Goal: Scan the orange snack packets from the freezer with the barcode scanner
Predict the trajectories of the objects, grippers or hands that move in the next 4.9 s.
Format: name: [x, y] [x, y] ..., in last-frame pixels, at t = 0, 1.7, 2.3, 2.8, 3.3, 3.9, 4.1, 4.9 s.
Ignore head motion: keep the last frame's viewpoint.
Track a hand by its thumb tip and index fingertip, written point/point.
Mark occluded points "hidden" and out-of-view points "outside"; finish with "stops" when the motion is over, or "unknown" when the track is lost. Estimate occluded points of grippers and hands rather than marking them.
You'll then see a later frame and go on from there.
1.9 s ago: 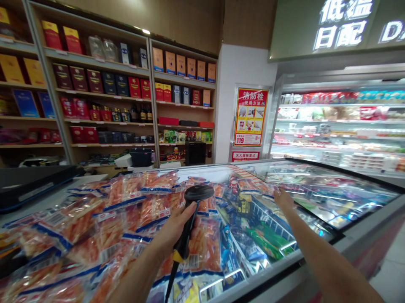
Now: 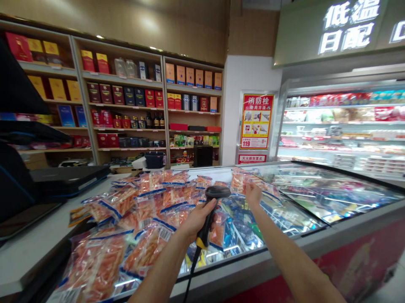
black and yellow barcode scanner: [210, 210] [190, 208] [181, 214] [193, 211] [205, 212] [204, 209] [197, 209] [188, 209]
orange snack packet: [241, 182] [283, 199] stops
orange snack packet: [206, 191] [206, 191] [217, 187] [226, 184] [248, 189] [276, 198] [280, 196] [273, 200]
left hand: [215, 199]/[215, 210] [194, 197]/[196, 207] [185, 201]/[188, 212] [199, 199]/[201, 210] [210, 199]/[210, 209] [208, 198]/[209, 207] [201, 198]/[203, 207] [192, 198]/[193, 208]
right hand: [248, 183]/[246, 184] [243, 188]/[243, 194] unknown

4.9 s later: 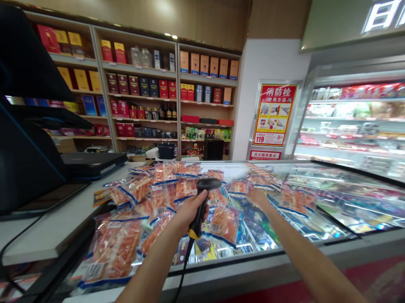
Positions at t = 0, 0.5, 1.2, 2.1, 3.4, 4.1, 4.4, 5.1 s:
black and yellow barcode scanner: [202, 202] [204, 204] [208, 208] [200, 203] [196, 214] [200, 210] [198, 208] [199, 206]
orange snack packet: [239, 188] [245, 194] [249, 181] [277, 188] hidden hidden hidden hidden
orange snack packet: [225, 224] [225, 224] [225, 224] [225, 224] [238, 186] [243, 184] [246, 185] [268, 190]
left hand: [207, 191]/[207, 201] [209, 192]/[210, 202] [214, 195]/[213, 206] [206, 193]/[206, 206] [202, 204]/[202, 217] [206, 200]/[205, 211] stops
right hand: [247, 194]/[248, 197] [251, 189]/[251, 192] [252, 181]/[249, 183] [279, 186]/[279, 189] [246, 177]/[249, 171] [250, 175]/[255, 169] [253, 175]/[257, 171] [237, 191]/[235, 186]

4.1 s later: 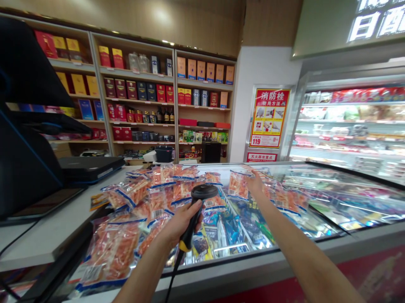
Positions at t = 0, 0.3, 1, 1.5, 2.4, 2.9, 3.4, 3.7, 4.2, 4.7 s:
black and yellow barcode scanner: [196, 210] [194, 208] [196, 207] [186, 207] [190, 211] [192, 213] [204, 214] [208, 215] [203, 214] [180, 215]
orange snack packet: [239, 185] [242, 187] [263, 191] [263, 191] [263, 191] [263, 191] hidden hidden hidden hidden
orange snack packet: [213, 178] [213, 178] [213, 178] [213, 178] [226, 178] [229, 180] [269, 190] [283, 203] [274, 201] [274, 201]
left hand: [202, 201]/[202, 212] [200, 199]/[201, 211] [202, 198]/[202, 209] [192, 198]/[192, 209] [195, 200]/[196, 210] [198, 203]/[196, 217] [210, 205]/[206, 216] [214, 205]/[210, 218] [210, 204]/[206, 216] [186, 205]/[186, 215]
right hand: [245, 177]/[251, 171] [249, 177]/[253, 173] [234, 193]/[232, 187] [224, 181]/[225, 183] [235, 186]/[232, 186] [238, 188]/[235, 188] [279, 201]/[277, 198] [294, 213]/[294, 210] [271, 209]/[270, 197] [243, 199]/[242, 193]

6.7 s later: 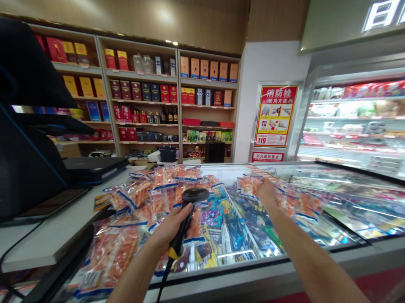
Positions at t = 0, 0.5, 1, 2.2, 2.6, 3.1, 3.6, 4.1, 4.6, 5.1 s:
black and yellow barcode scanner: [187, 215] [173, 218] [174, 220] [175, 216] [181, 220] [182, 224] [191, 224] [193, 221] [178, 220] [159, 224]
orange snack packet: [209, 182] [209, 182] [208, 185] [223, 188] [227, 204] [231, 194] [235, 186] [261, 195] [266, 202] [266, 202]
left hand: [193, 204]/[192, 215] [179, 205]/[179, 216] [180, 206]/[180, 219] [181, 204]/[181, 215] [187, 206]/[187, 218] [188, 211]/[186, 224] [198, 210]/[198, 223] [199, 209]/[198, 225] [186, 207]/[184, 218] [167, 209]/[167, 220]
right hand: [259, 183]/[260, 180] [211, 192]/[213, 194] [218, 187]/[219, 186] [228, 195]/[226, 192] [237, 202]/[235, 206] unknown

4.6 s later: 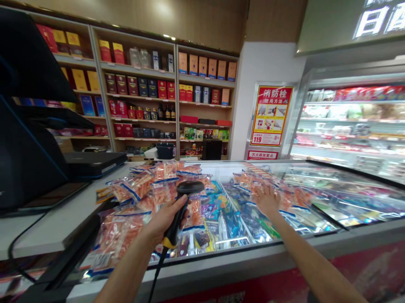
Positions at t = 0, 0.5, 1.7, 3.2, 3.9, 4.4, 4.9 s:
black and yellow barcode scanner: [182, 208] [165, 211] [194, 202] [169, 208] [170, 208] [189, 206] [195, 202]
orange snack packet: [204, 181] hidden [226, 177] [258, 194] stops
orange snack packet: hidden hidden hidden [202, 185] [204, 184] [218, 185] [221, 186]
left hand: [189, 196]/[187, 206] [172, 198]/[171, 208] [201, 192]/[200, 202] [176, 195]/[175, 206] [176, 194]/[174, 205] [194, 194]/[193, 206] [201, 191]/[201, 202]

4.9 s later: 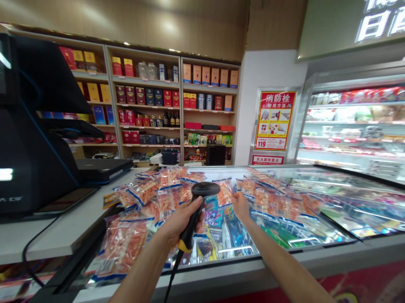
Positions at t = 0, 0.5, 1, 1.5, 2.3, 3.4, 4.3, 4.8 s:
black and yellow barcode scanner: [197, 209] [196, 207] [200, 206] [176, 208] [163, 217] [190, 211] [189, 212] [177, 214]
orange snack packet: [224, 192] [236, 181] [266, 178] [271, 180] stops
orange snack packet: hidden hidden hidden [196, 193] [200, 196] [233, 187] [248, 201] [250, 200]
left hand: [203, 197]/[203, 209] [202, 194]/[202, 205] [206, 194]/[205, 204] [182, 197]/[182, 206] [170, 202]/[170, 213] [195, 197]/[196, 208] [194, 199]/[196, 209] [181, 201]/[183, 211]
right hand: [233, 197]/[233, 198] [245, 186]/[244, 186] [275, 180]/[275, 179] [243, 183]/[243, 180] [213, 190]/[211, 193] [243, 187]/[241, 187] [242, 206]/[239, 198] [226, 196]/[230, 198]

